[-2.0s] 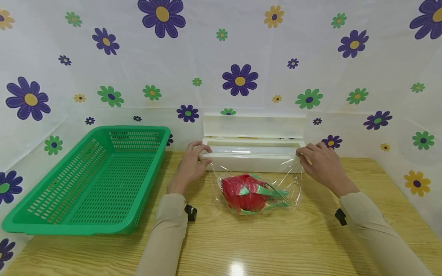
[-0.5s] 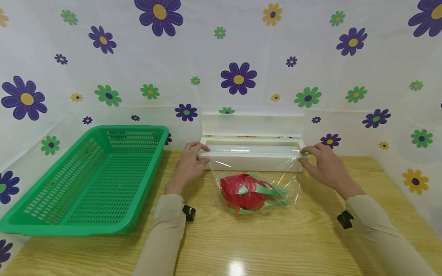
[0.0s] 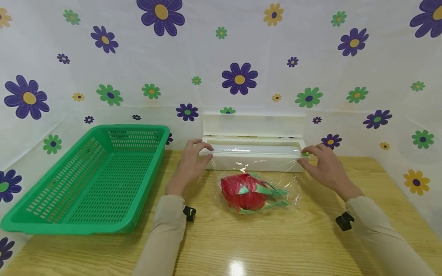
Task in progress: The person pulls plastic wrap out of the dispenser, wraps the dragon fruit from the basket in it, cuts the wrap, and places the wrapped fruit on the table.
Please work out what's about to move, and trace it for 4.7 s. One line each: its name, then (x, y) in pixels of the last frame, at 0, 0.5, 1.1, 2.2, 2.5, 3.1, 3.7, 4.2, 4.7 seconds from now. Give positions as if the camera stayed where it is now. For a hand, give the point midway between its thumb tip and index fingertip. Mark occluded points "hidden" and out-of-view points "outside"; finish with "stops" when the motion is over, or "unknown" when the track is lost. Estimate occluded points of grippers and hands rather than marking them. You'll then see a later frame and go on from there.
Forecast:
clear plastic wrap sheet: (256, 181) (258, 182) (254, 188) (252, 190) (252, 190) (253, 191) (255, 191) stops
left hand: (206, 152) (207, 155) (221, 160) (223, 155) (225, 163) (227, 187) (226, 197) (245, 188) (244, 194)
right hand: (289, 157) (292, 156) (250, 176) (221, 183) (225, 181) (227, 176) (269, 164) (270, 171) (266, 170)

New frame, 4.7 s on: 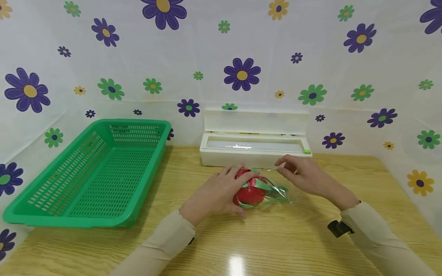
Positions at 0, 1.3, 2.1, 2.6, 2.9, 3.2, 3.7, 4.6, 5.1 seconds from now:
right hand: (267, 168) (277, 180) (276, 183) (279, 182) (280, 180) (282, 176) (279, 180) (271, 178) (266, 179)

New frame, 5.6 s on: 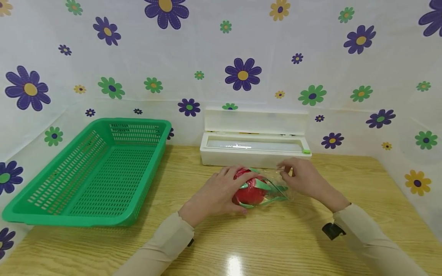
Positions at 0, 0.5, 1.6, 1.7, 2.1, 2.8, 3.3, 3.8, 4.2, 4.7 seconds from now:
red dragon fruit: (248, 187) (248, 185) (246, 183) (246, 182) (246, 180) (246, 177) stops
clear plastic wrap sheet: (258, 186) (255, 186) (253, 184) (253, 183) (252, 182) (252, 179) stops
left hand: (245, 190) (241, 181) (236, 163) (234, 161) (221, 174) (215, 170) (215, 173) (213, 167) (214, 170) (216, 171)
right hand: (269, 168) (261, 185) (255, 183) (255, 181) (258, 181) (270, 184) (271, 184) (272, 184) (271, 181) (271, 179)

